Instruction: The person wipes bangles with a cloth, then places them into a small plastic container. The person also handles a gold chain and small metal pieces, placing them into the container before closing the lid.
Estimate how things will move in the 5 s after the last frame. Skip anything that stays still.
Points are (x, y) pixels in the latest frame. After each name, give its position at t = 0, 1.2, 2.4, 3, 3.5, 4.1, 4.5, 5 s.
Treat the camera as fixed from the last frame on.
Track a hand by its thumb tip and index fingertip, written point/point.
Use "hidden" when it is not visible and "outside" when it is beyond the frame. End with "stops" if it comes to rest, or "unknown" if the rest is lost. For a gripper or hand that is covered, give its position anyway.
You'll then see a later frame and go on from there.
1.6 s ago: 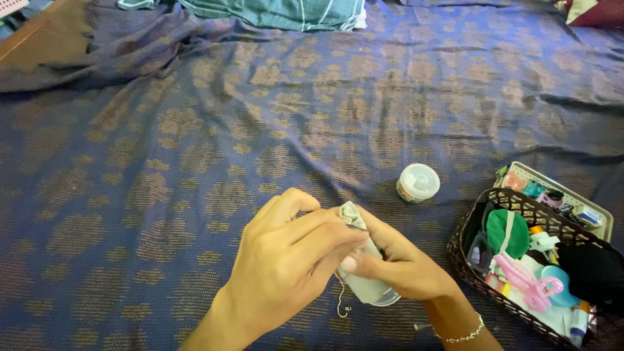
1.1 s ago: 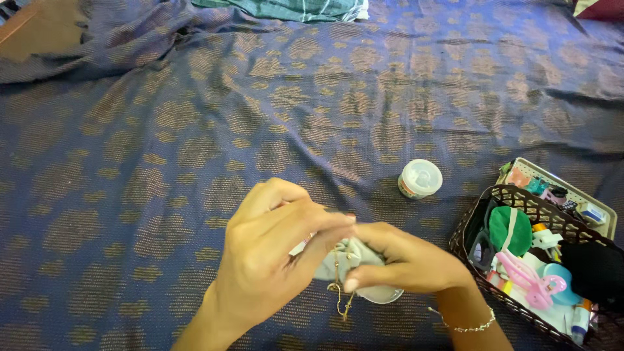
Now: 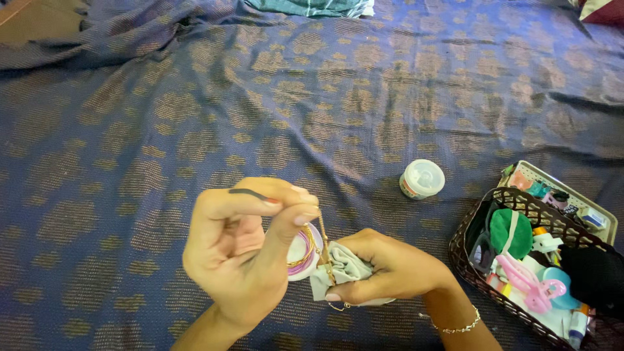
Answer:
pale grey-green cloth: (339, 270) (378, 185) (377, 179) stops
gold chain: (327, 255) (298, 268) (320, 240) (308, 211) (306, 216) (304, 244) stops
clear round lid with tab: (378, 300) (378, 300) (378, 300) (378, 300) (378, 300) (378, 300) (383, 265) (368, 235)
left hand: (300, 212)/(267, 209) (251, 213)/(204, 215) (288, 227)/(276, 210) (306, 204)/(296, 195) (303, 203)/(295, 195) (295, 212)/(293, 188) (283, 204)/(267, 163) (283, 203)/(265, 162)
right hand: (333, 299)/(331, 285) (372, 201)/(372, 179) (361, 205)/(353, 192) (326, 195)/(318, 185) (314, 203)/(310, 195) (332, 228)/(328, 208) (395, 301)/(364, 230) (359, 259)/(364, 180)

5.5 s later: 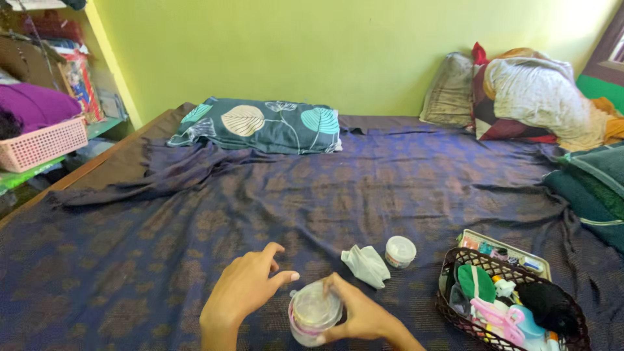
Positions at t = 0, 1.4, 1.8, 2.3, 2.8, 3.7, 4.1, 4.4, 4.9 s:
clear round plastic container: (312, 320) (312, 320) (310, 311) (384, 284) (393, 294) (380, 281) (377, 281) (377, 280) (379, 276)
clear round lid with tab: (317, 305) (307, 306) (312, 307) (394, 281) (399, 282) (388, 279) (386, 279) (389, 279) (384, 270)
bunch of pink and gold bangles: (312, 316) hidden hidden (389, 286) (396, 297) (383, 284) (381, 283) (382, 282) (384, 277)
left hand: (295, 277)/(278, 252) (298, 272)/(283, 253) (298, 272)/(288, 254) (342, 340)/(378, 270) (359, 305)/(413, 284) (389, 330)/(378, 250) (387, 325)/(365, 238) (390, 334)/(367, 238) (392, 322)/(375, 243)
right hand: (322, 340)/(324, 295) (311, 344)/(288, 292) (318, 342)/(292, 295) (391, 333)/(368, 259) (408, 328)/(378, 261) (402, 336)/(377, 269) (417, 329)/(389, 275) (404, 310)/(397, 274) (392, 307)/(377, 255)

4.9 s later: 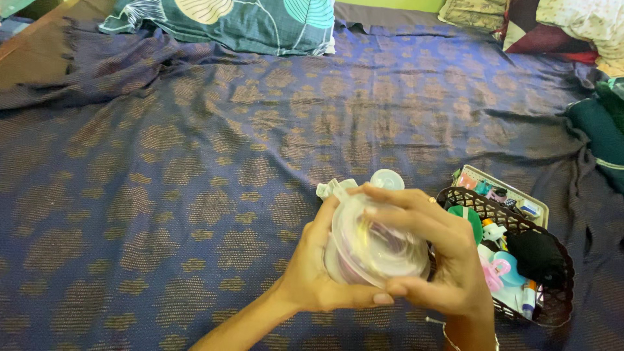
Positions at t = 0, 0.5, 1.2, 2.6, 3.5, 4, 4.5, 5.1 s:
clear round plastic container: (373, 246) (360, 236) (374, 253) (368, 244) (376, 239) (375, 262) (373, 259) (380, 266)
clear round lid with tab: (381, 237) (385, 228) (381, 246) (369, 241) (382, 238) (397, 264) (394, 263) (404, 270)
bunch of pink and gold bangles: (378, 242) (363, 232) (376, 251) hidden hidden (380, 261) (380, 259) (385, 265)
left hand: (383, 298)/(368, 191) (382, 296)/(347, 176) (396, 298)/(361, 195) (390, 264)/(361, 207) (399, 283)/(341, 187) (372, 246)/(398, 215) (374, 247)/(387, 215) (383, 260)/(393, 222)
right hand: (387, 290)/(371, 210) (408, 276)/(371, 215) (366, 301)/(352, 222) (342, 273)/(336, 202) (360, 257)/(372, 180) (377, 300)/(382, 199) (367, 291)/(372, 195) (375, 298)/(367, 215)

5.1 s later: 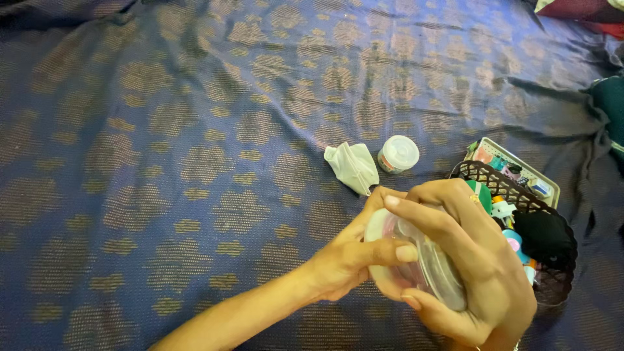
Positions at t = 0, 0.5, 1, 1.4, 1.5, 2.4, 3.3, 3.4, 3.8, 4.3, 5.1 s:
clear round plastic container: (402, 255) (394, 254) (414, 261) (411, 274) (404, 272) (404, 244) (353, 273) (350, 275) (403, 203) (390, 230) (403, 240)
clear round lid with tab: (432, 263) (417, 258) (441, 266) (438, 282) (432, 281) (419, 247) (362, 261) (358, 263) (417, 194) (402, 210) (417, 234)
bunch of pink and gold bangles: (409, 255) (402, 253) (423, 259) (417, 272) (416, 270) (409, 244) (360, 265) (355, 269) (412, 194) (398, 219) (414, 233)
left hand: (406, 249)/(412, 203) (409, 254)/(421, 197) (416, 283)/(432, 205) (434, 306)/(433, 222) (433, 308)/(434, 222) (424, 280)/(395, 207) (331, 225)/(370, 197) (333, 220)/(361, 188) (399, 285)/(367, 154) (376, 265)/(362, 169) (409, 305)/(368, 171)
right hand: (403, 297)/(398, 198) (374, 296)/(382, 178) (415, 305)/(398, 193) (396, 306)/(394, 208) (388, 306)/(390, 204) (394, 274)/(417, 185) (394, 350)/(384, 203) (384, 344)/(382, 212) (362, 252)/(457, 174) (446, 273)/(428, 211) (409, 300)/(441, 189)

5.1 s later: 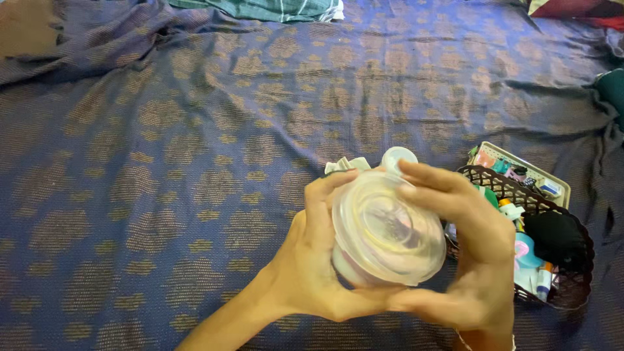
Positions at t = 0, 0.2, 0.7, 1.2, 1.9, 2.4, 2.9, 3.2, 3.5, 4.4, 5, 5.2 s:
clear round plastic container: (383, 236) (388, 234) (357, 202) (344, 233) (318, 271) (324, 264) stops
clear round lid with tab: (390, 228) (394, 225) (375, 173) (414, 170) (371, 232) (371, 232) (371, 232) (371, 232) (371, 232) (371, 232) (383, 245) (383, 241)
bunch of pink and gold bangles: (388, 228) (393, 227) (352, 192) (340, 231) (316, 268) (320, 261) stops
left hand: (394, 297)/(344, 176) (395, 286)/(353, 177) (347, 222)/(343, 162) (334, 270)/(348, 204) (306, 302)/(317, 264) (304, 293)/(308, 279) (305, 294)/(308, 279) (306, 287)/(303, 275) (304, 285)/(304, 272) (305, 268)/(307, 258) (330, 305)/(314, 224) (331, 302)/(316, 225)
right hand: (385, 288)/(407, 187) (372, 275)/(390, 177) (352, 199)/(374, 138) (393, 186)/(413, 135) (349, 279)/(346, 256) (358, 286)/(340, 282) (327, 260)/(332, 236) (332, 260)/(333, 243) (336, 251)/(333, 239) (323, 248)/(330, 240) (378, 278)/(374, 223) (382, 275)/(373, 219)

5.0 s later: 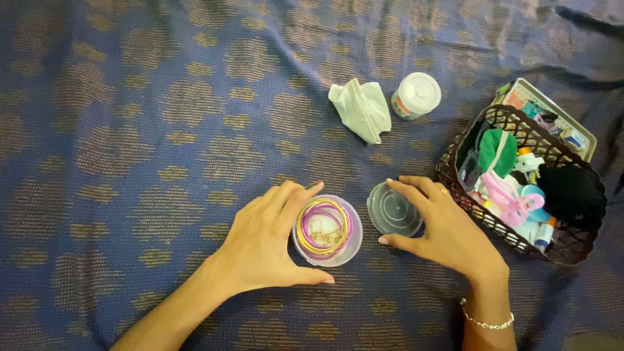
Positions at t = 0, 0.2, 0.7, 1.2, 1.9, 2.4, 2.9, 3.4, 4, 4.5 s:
clear round plastic container: (328, 231) (328, 229) (339, 244) (333, 246) (349, 251) (340, 243) (340, 243) (340, 243) (340, 237) (338, 229)
clear round lid with tab: (395, 209) (400, 207) (341, 243) (343, 242) (348, 247) (340, 244) (343, 241) (340, 238) (340, 234) (338, 226)
bunch of pink and gold bangles: (323, 228) (324, 227) (338, 241) (337, 241) (351, 251) (347, 247) (343, 243) (340, 239) (339, 236) (337, 227)
left hand: (331, 279)/(320, 181) (331, 273)/(321, 182) (324, 283)/(327, 184) (321, 283)/(329, 188) (327, 269)/(332, 250) (326, 278)/(328, 265) (329, 277)/(333, 260) (324, 270)/(332, 259) (316, 268)/(334, 261) (316, 260)/(334, 241)
right hand: (384, 244)/(388, 180) (393, 245)/(391, 178) (355, 292)/(320, 225) (357, 290)/(324, 214) (350, 284)/(333, 217) (356, 286)/(345, 245) (351, 279)/(347, 246) (363, 254)/(355, 237) (355, 271)/(343, 215) (359, 250)/(356, 241)

